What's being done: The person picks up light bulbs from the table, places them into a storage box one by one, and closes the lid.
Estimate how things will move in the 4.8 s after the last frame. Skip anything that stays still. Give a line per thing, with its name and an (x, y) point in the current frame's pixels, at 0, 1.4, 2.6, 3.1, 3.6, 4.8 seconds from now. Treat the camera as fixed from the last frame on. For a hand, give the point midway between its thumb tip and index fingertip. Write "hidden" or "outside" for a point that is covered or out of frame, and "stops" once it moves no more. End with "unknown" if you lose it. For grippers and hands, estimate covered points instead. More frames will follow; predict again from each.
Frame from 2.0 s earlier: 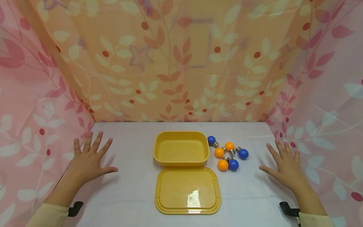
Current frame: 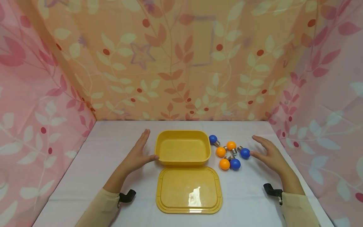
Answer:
blue light bulb: (244, 153) (244, 153) (230, 136) (214, 130) (202, 126) (171, 135)
left hand: (153, 145) (158, 151) stops
right hand: (251, 145) (246, 153) (231, 137) (215, 131) (203, 126) (171, 136)

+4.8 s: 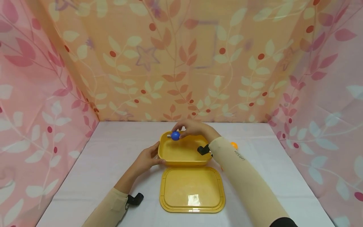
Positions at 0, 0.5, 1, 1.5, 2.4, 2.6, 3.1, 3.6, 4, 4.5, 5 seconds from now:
right hand: (175, 136) (171, 140) (173, 137) (188, 131) (218, 145) (224, 144) (233, 143) (233, 148) (234, 150) (234, 149) (238, 144)

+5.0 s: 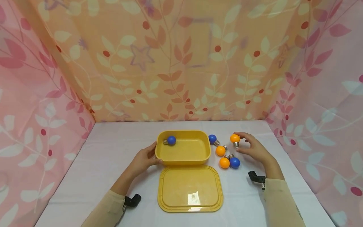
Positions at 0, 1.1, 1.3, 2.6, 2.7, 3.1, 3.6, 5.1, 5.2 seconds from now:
orange light bulb: (235, 139) (219, 136) (210, 134) (175, 138) (173, 138) (167, 143) (169, 157) stops
right hand: (235, 142) (220, 139) (211, 137) (176, 139) (174, 140) (168, 145) (166, 144) (232, 148) (234, 150)

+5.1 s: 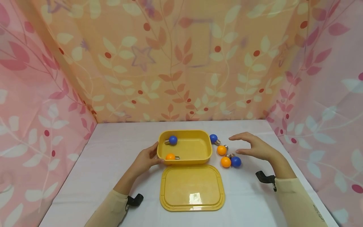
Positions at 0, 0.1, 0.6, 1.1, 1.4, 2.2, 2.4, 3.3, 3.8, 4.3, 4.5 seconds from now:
blue light bulb: (236, 161) (236, 161) (236, 161) (235, 161) (235, 162) (237, 161) (238, 160) (229, 138) (215, 132) (203, 132) (198, 132)
right hand: (232, 147) (234, 150) (235, 158) stops

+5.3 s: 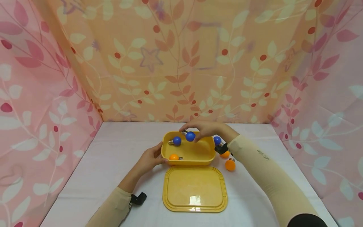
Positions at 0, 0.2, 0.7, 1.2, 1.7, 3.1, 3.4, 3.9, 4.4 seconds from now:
blue light bulb: (190, 136) (187, 138) (181, 144) (178, 148) stops
right hand: (186, 137) (183, 139) (177, 146) (175, 149) (181, 141) (220, 141) (226, 146) (232, 152) (235, 157)

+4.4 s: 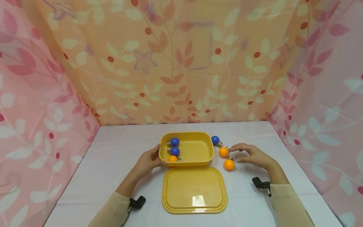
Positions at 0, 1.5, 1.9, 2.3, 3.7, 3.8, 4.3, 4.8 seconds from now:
orange light bulb: (229, 164) (230, 166) (229, 165) (229, 162) (224, 145) (223, 143) (212, 138) (202, 132)
right hand: (233, 157) (232, 164) (232, 164) (232, 162) (229, 145) (227, 144) (216, 137) (205, 129)

